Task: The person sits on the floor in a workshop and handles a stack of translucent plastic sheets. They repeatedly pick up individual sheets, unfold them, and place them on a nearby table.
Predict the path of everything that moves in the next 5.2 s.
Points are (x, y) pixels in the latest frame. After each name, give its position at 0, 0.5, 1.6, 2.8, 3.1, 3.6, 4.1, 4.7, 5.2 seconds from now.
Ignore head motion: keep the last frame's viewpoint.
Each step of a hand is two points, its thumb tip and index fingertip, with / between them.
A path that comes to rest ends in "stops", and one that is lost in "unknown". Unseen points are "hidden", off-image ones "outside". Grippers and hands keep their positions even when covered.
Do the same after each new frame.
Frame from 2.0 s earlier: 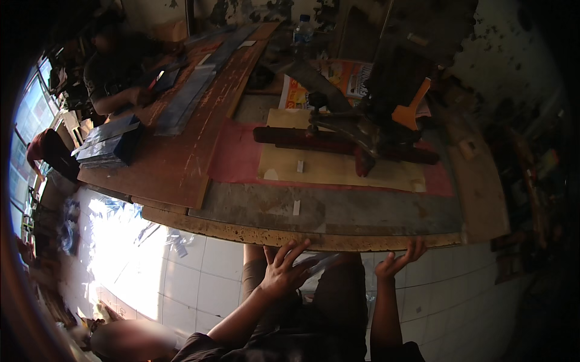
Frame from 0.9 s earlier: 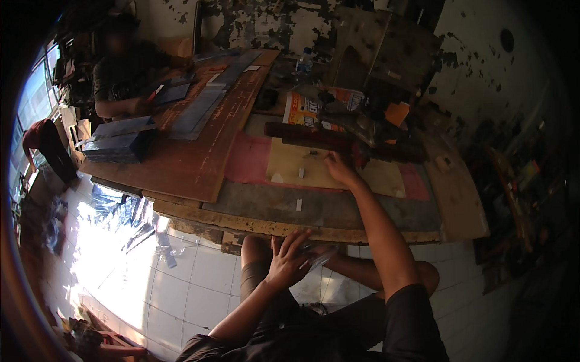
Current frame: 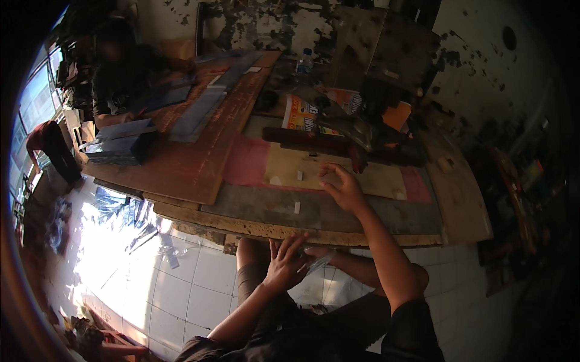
right hand: (325, 184)/(324, 169) (323, 181)/(324, 161) (322, 183)/(327, 165) (323, 176)/(325, 167) (319, 185)/(320, 168) (314, 188)/(314, 168) (320, 199)/(321, 178) stops

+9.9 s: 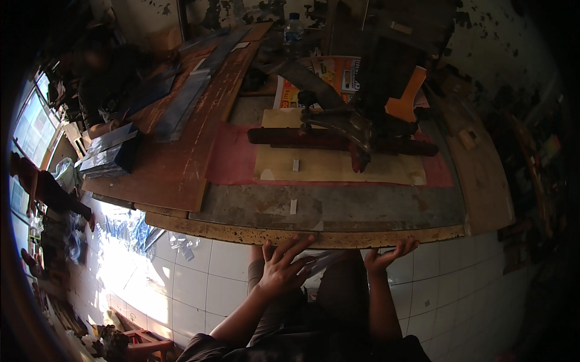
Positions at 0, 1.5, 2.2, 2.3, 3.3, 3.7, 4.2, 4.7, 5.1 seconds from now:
stack of long translucent plastic sheets: (322, 263) (324, 264) (325, 268) (326, 270) (347, 316) (376, 285) (363, 289) (373, 270) (369, 270)
single clear plastic sheet: hidden hidden hidden hidden (406, 198) (484, 165) (507, 147) (515, 161) (536, 152)
left hand: (307, 265)/(311, 261) (310, 266)/(313, 263) (312, 268)/(316, 262) (314, 267)/(318, 260) (334, 308)/(345, 303) (363, 284)/(374, 277) (365, 275)/(370, 271) (363, 264)/(370, 258) (363, 254)/(373, 246)
right hand: (374, 245)/(400, 239) (373, 246)/(401, 241) (378, 253)/(400, 237) (380, 256)/(399, 239) (418, 216)/(422, 187) (505, 178)/(503, 160) (515, 173)/(513, 173) (530, 173)/(528, 169) (555, 166)/(553, 161)

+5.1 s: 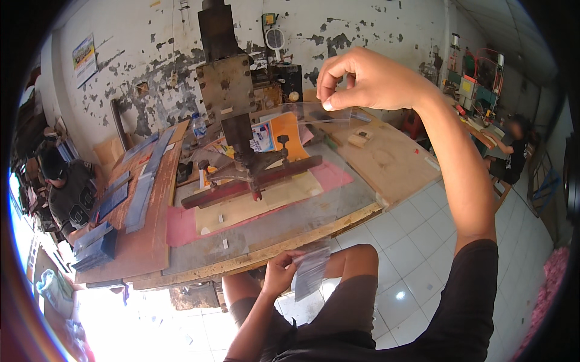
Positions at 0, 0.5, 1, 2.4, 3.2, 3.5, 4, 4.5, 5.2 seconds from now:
stack of long translucent plastic sheets: (310, 272) (306, 249) (303, 245) (302, 249) (287, 211) (250, 216) (264, 244) (417, 219) (407, 215)
single clear plastic sheet: (306, 116) (318, 103) hidden hidden hidden hidden hidden hidden hidden
left hand: (297, 262)/(303, 253) (291, 229)/(297, 221) (285, 237)/(291, 225) (291, 240)/(295, 228) (263, 187)/(263, 174) (183, 195)/(183, 183) (182, 243)/(175, 228) (315, 300)/(340, 302) (344, 284)/(353, 276)
right hand: (332, 106)/(338, 105) (346, 92)/(348, 93) (317, 313)/(317, 311) (316, 244)/(324, 226) (335, 237)/(329, 231) (323, 269)/(319, 262) (389, 223)/(389, 221) (473, 113)/(478, 102) (478, 88)/(479, 83)

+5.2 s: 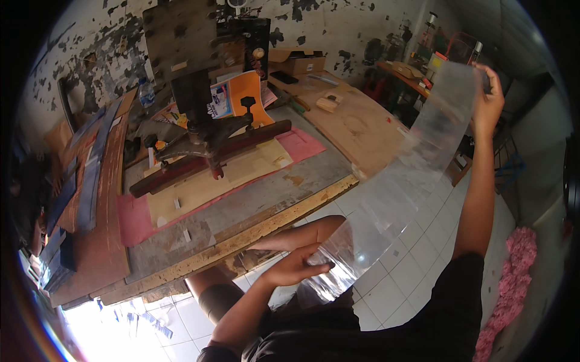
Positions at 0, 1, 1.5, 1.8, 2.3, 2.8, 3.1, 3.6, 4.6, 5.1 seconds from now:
stack of long translucent plastic sheets: (399, 195) (379, 294) (369, 285) (355, 303) (365, 306) (378, 132) (354, 154) (364, 164) (367, 153) (358, 137)
left hand: (328, 271)/(333, 259) (289, 307)/(293, 302) (270, 310)/(281, 296) (276, 305)/(281, 292) (296, 292)/(304, 276) (315, 205)/(305, 191) (337, 215)/(325, 199) (361, 252)/(344, 228) (369, 224)/(351, 198) (328, 261)/(329, 245)
right hand: (479, 71)/(480, 67) (475, 259)/(477, 255) (456, 255)/(458, 254) (438, 286)/(439, 288) (454, 285)/(452, 287) (447, 84)/(447, 80) (355, 138)/(357, 125) (359, 157)/(362, 145) (353, 129)/(356, 119) (347, 115)/(350, 108)

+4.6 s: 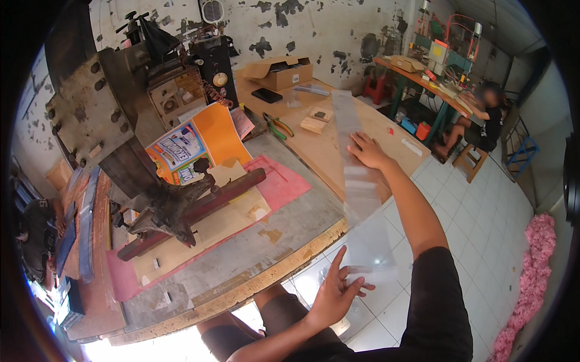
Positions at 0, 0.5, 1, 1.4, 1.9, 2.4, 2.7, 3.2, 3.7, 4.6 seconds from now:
stack of long translucent plastic sheets: (362, 190) (355, 161) stops
left hand: (362, 282)/(343, 250) (322, 310)/(325, 292) (251, 305)/(256, 305) (248, 307)/(249, 304) (282, 332)/(285, 326) (270, 339)/(270, 338) (274, 342)/(273, 341) (272, 346)/(277, 339) (274, 350)/(276, 341) (279, 351)/(281, 348)
right hand: (350, 149)/(353, 136) (343, 132)/(346, 122) (359, 112)/(354, 114) (372, 135)/(374, 130) (374, 150)/(379, 141) stops

